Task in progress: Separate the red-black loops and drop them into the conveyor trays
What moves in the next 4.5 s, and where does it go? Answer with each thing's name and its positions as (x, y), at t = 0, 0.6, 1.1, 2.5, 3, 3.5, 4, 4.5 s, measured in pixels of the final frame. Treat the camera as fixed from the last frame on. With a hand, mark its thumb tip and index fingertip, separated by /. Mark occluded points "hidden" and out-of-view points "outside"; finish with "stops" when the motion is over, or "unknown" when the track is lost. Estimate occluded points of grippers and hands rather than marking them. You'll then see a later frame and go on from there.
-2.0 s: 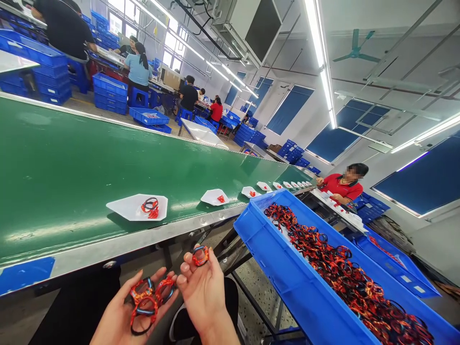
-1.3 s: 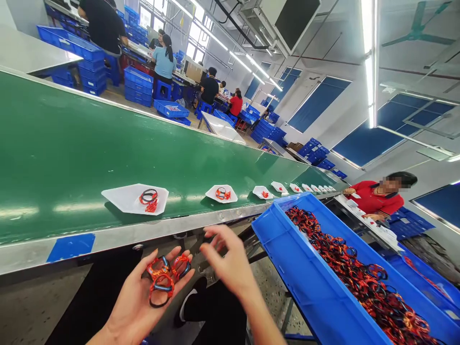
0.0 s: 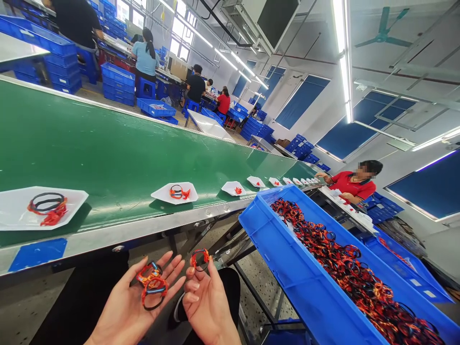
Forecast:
red-black loop: (200, 259) (229, 191) (218, 190) stops
red-black loop: hidden hidden (153, 284) (220, 202) (219, 182) stops
red-black loop: hidden hidden hidden (147, 275) (146, 267) (157, 276) (157, 276) (190, 264)
small bunch of red-black loops: (152, 285) (150, 283) (150, 271) hidden hidden hidden hidden hidden
right hand: (209, 257)/(195, 263) (233, 189)/(228, 192) (151, 305)/(158, 273) (219, 198)/(216, 204) (193, 229)/(189, 222) (162, 289)/(164, 270) (164, 287)/(163, 268) (201, 274)/(188, 272)

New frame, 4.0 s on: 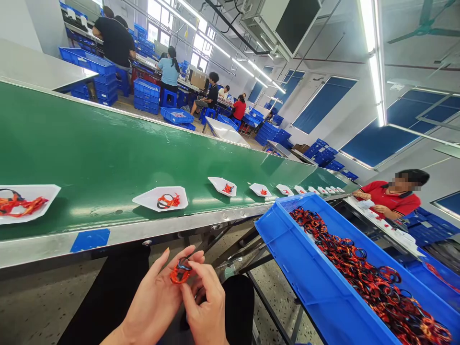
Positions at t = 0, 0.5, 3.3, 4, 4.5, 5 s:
red-black loop: (181, 271) (213, 264) (200, 176) stops
bunch of red-black loops: hidden hidden (187, 275) (221, 184) (214, 188) (206, 193)
right hand: (185, 283)/(185, 265) (220, 275)/(207, 272) (188, 267)/(184, 258) (231, 169)/(221, 169) (214, 177)/(219, 170) (225, 184)/(226, 176)

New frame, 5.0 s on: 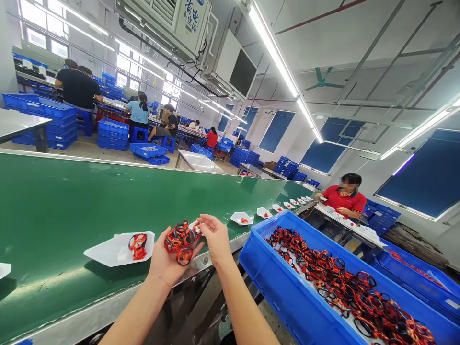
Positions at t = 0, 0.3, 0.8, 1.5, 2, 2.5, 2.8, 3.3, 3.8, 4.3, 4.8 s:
bunch of red-black loops: (180, 241) (162, 260) (118, 321) outside outside outside (137, 344) outside outside outside outside
red-black loop: (196, 228) (204, 230) (195, 233) (115, 257) stops
red-black loop: hidden hidden hidden hidden (184, 272) (199, 239) (193, 233) stops
red-black loop: hidden hidden hidden hidden hidden hidden hidden (160, 309) (170, 305) (195, 283) (209, 232)
left hand: (177, 228)/(185, 225) (158, 245)/(170, 239) (115, 300)/(138, 284) (134, 308)/(148, 298) (142, 309)/(158, 297) (140, 307)/(154, 295) (138, 306)/(153, 295) (148, 308)/(161, 301) (146, 309)/(158, 300) (142, 310)/(156, 300) (136, 306)/(154, 295)
right hand: (200, 225)/(201, 216) (210, 229)/(212, 220) (201, 229)/(203, 220) (149, 301)/(141, 295) (192, 270)/(189, 269) (206, 238)/(203, 238) (184, 262)/(181, 249) (163, 325)/(163, 288) (179, 311)/(188, 269) (202, 282)/(196, 266) (202, 244)/(201, 233)

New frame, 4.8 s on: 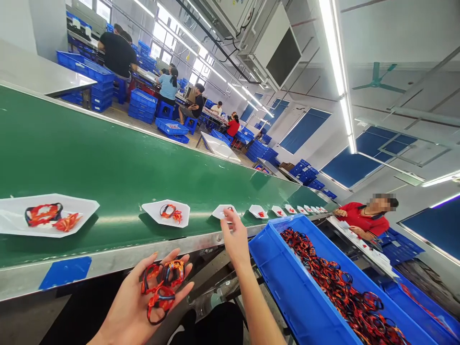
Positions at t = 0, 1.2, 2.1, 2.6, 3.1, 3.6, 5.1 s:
bunch of red-black loops: (162, 286) (166, 300) (163, 294) (170, 284) (169, 286) (167, 286) hidden
red-black loop: (229, 213) (208, 212) stops
red-black loop: hidden (200, 272) (235, 215) (225, 215) stops
red-black loop: hidden hidden hidden (193, 310) (227, 287) (223, 282) (220, 216)
left hand: (164, 256)/(175, 252) (173, 266)/(182, 261) (168, 263)/(179, 257) (174, 264)/(185, 259) (173, 267)/(183, 261) (173, 268)/(182, 261) (174, 272)/(184, 260)
right hand: (222, 221)/(221, 212) (209, 273)/(207, 264) (234, 216)/(232, 211) (192, 292)/(186, 294) (215, 280)/(212, 282) (212, 279)/(208, 276) (212, 264)/(207, 264)

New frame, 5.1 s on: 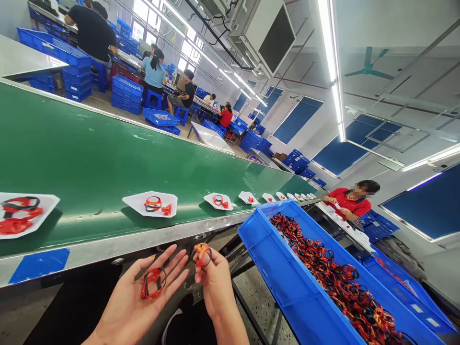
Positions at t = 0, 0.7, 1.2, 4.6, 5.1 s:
red-black loop: (202, 254) (205, 254) (230, 200) (193, 185) (193, 185)
red-black loop: (153, 283) (150, 280) (148, 281) (249, 196) (249, 196)
bunch of red-black loops: hidden hidden hidden (275, 236) (292, 241)
right hand: (199, 250)/(195, 249) (199, 257)/(199, 254) (230, 197)/(225, 200) (272, 235)/(273, 233) (290, 232)/(288, 231)

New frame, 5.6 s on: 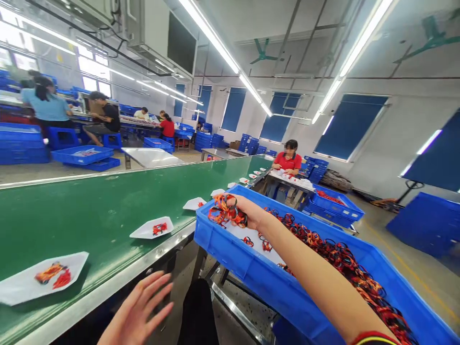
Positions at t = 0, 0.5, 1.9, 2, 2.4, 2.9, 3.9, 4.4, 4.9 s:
bunch of red-black loops: (226, 209) outside outside outside outside outside outside outside outside
red-black loop: hidden hidden (147, 341) (150, 338) (151, 281) (138, 234) stops
red-black loop: hidden hidden hidden hidden hidden hidden outside (165, 229) (150, 232)
right hand: (223, 203)/(215, 202) outside (165, 328)/(142, 340) (166, 326)/(144, 337) (160, 277)/(151, 276) outside/(128, 329) outside (166, 230)/(165, 229) outside

